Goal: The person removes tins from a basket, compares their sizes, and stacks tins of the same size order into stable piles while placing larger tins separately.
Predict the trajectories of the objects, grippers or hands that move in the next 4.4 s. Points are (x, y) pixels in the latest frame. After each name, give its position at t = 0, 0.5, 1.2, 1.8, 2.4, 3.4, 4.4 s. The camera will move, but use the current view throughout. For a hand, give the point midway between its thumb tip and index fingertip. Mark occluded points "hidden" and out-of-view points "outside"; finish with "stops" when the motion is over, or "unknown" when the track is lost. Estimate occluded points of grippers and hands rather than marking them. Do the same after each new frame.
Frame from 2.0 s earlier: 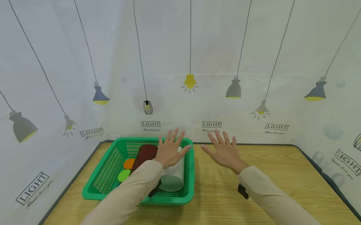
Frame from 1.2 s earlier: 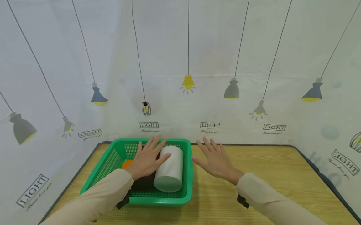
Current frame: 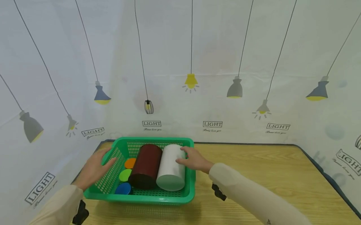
left hand: (119, 150) (107, 157) (107, 161) stops
right hand: (179, 152) (177, 148) (176, 146) (175, 145) (173, 148) (169, 154) (169, 154)

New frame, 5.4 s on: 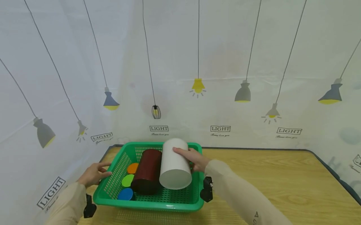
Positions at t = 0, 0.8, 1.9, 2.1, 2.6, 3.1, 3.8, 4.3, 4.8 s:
large white tin: (175, 164) (196, 166) (271, 167) (274, 163) (272, 161) (269, 163) (273, 167) stops
right hand: (179, 147) (202, 147) (278, 152) (280, 150) (275, 149) (273, 152) (276, 161) (294, 159) (267, 142)

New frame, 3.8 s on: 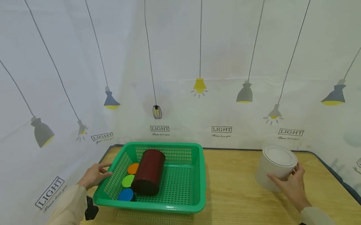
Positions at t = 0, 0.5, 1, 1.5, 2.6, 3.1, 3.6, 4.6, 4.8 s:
large dark red tin: (148, 172) (148, 172) (148, 172) (148, 172) (148, 172) (148, 172) (150, 172) (160, 172) (161, 172)
right hand: (278, 163) (296, 160) (269, 143) (218, 139) (164, 146) (161, 152) (160, 154) (167, 153) (168, 153)

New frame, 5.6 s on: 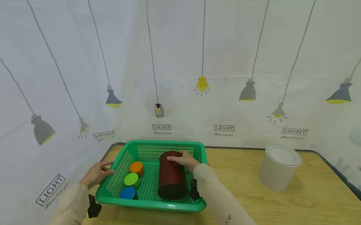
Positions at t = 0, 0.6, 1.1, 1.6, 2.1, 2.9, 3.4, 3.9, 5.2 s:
large dark red tin: (172, 175) (174, 178) (172, 172) (177, 157) (194, 157) (255, 166) (288, 179) (321, 191) (311, 198)
right hand: (175, 153) (174, 162) (173, 157) (182, 142) (201, 141) (261, 151) unknown

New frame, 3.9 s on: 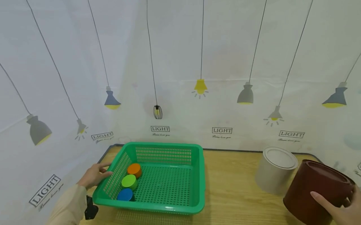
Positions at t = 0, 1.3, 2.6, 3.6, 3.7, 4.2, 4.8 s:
large dark red tin: (318, 193) (308, 199) (302, 193) stops
right hand: (322, 178) (302, 188) unknown

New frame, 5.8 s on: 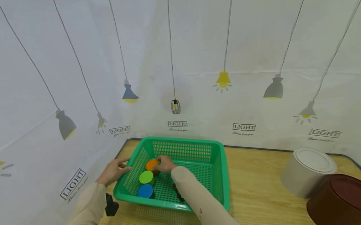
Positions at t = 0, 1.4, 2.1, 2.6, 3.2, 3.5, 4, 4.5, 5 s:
small orange tin: (152, 166) (159, 171) (161, 176) (161, 175) (169, 158) (179, 156) (220, 159) (253, 177) (255, 195)
right hand: (157, 160) (164, 164) (164, 169) (161, 173) (168, 156) (178, 154) (217, 155) (249, 170) (250, 188)

